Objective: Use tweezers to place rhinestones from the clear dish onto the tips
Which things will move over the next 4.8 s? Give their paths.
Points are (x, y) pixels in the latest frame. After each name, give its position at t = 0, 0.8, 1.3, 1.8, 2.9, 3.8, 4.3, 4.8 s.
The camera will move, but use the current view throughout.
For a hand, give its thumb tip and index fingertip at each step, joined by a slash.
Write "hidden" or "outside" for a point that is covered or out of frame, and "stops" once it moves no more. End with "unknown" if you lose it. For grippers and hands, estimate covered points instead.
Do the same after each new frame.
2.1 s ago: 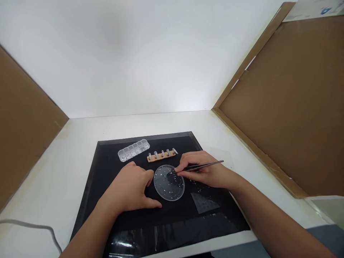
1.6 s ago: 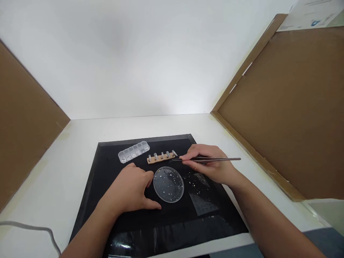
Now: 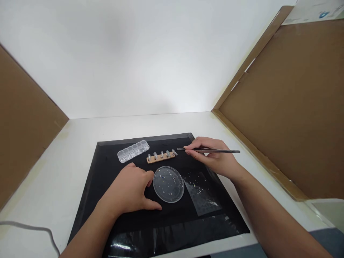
metal tweezers: (209, 150) (209, 150) (208, 150) (208, 151) (208, 151) (212, 150) (215, 150) (201, 155)
right hand: (187, 151)/(186, 150) (187, 151)/(186, 150) (187, 150)/(186, 150) (187, 151)/(186, 150) (187, 151)/(186, 151) (190, 149)/(188, 148) (192, 147)/(191, 146) (189, 152)/(177, 147)

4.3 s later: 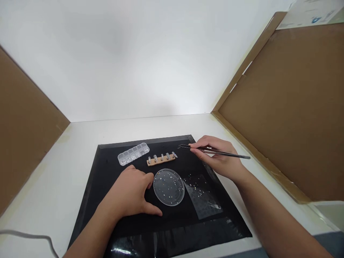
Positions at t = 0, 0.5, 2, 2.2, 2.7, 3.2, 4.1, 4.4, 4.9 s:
metal tweezers: (214, 152) (201, 157) (198, 173) (196, 174) (194, 176) (194, 177) (208, 164) (213, 158) (210, 156)
right hand: (192, 149)/(191, 149) (189, 154)/(177, 149) (178, 178)/(175, 177) (177, 180)/(175, 178) (175, 182)/(174, 180) (174, 181)/(173, 180) (183, 164)/(181, 163) (188, 156)/(187, 155) (187, 153)/(186, 153)

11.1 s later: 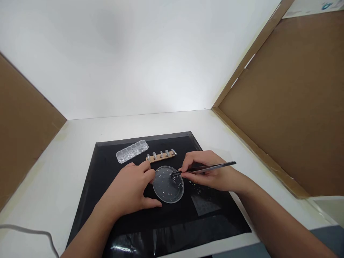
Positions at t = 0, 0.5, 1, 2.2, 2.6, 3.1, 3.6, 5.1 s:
metal tweezers: (204, 168) (202, 172) (198, 171) (197, 170) (201, 165) (205, 155) (199, 155) (205, 155)
left hand: (158, 203)/(151, 186) (158, 204)/(150, 185) (158, 205)/(149, 186) (157, 207)/(149, 186) (157, 207)/(149, 186) (164, 183)/(165, 171) (167, 174)/(169, 169) (163, 179)/(166, 178)
right hand: (182, 175)/(184, 173) (180, 179)/(180, 178) (179, 181)/(179, 177) (177, 179)/(181, 176) (181, 174)/(185, 171) (188, 157)/(195, 155) (184, 154)/(189, 154) (185, 157)/(192, 155)

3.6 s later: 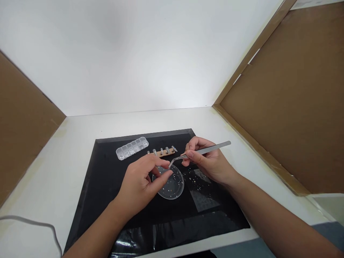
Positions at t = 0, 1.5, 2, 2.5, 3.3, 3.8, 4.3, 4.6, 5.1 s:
metal tweezers: (200, 152) (206, 152) (207, 155) (204, 161) (202, 169) (205, 170) (203, 171) (204, 169) (205, 167)
left hand: (168, 171)/(169, 167) (164, 176)/(166, 175) (163, 178)/(161, 181) (152, 174)/(150, 178) (149, 167)/(149, 168) (148, 172)/(149, 174) (156, 197)/(162, 193) (158, 196)/(163, 203) (148, 178)/(149, 183)
right hand: (185, 152)/(190, 152) (186, 154)/(193, 152) (185, 162)/(192, 157) (184, 169)/(186, 165) (181, 178)/(182, 176) (186, 183)/(188, 180) (186, 186)/(183, 182) (187, 182)/(185, 178) (184, 179)/(182, 176)

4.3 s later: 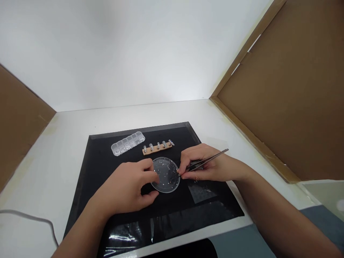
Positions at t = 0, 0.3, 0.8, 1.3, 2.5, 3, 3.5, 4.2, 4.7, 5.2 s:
metal tweezers: (201, 163) (202, 161) (203, 159) (200, 165) (202, 162) (201, 164) (197, 165) (195, 165) stops
round clear dish of rhinestones: (164, 175) (164, 175) (164, 175) (166, 170) (166, 171) (165, 169) stops
left hand: (153, 191)/(160, 187) (155, 189)/(161, 196) (146, 172)/(146, 177) (150, 182)/(150, 177) (152, 181)/(153, 180) (151, 178)/(152, 178) (152, 178)/(152, 177) stops
right hand: (183, 179)/(181, 175) (185, 175)/(183, 171) (182, 172)/(179, 169) (180, 181)/(177, 179) (180, 176)/(178, 172) (177, 176)/(176, 173) (176, 178)/(175, 176) (174, 177)/(174, 174) stops

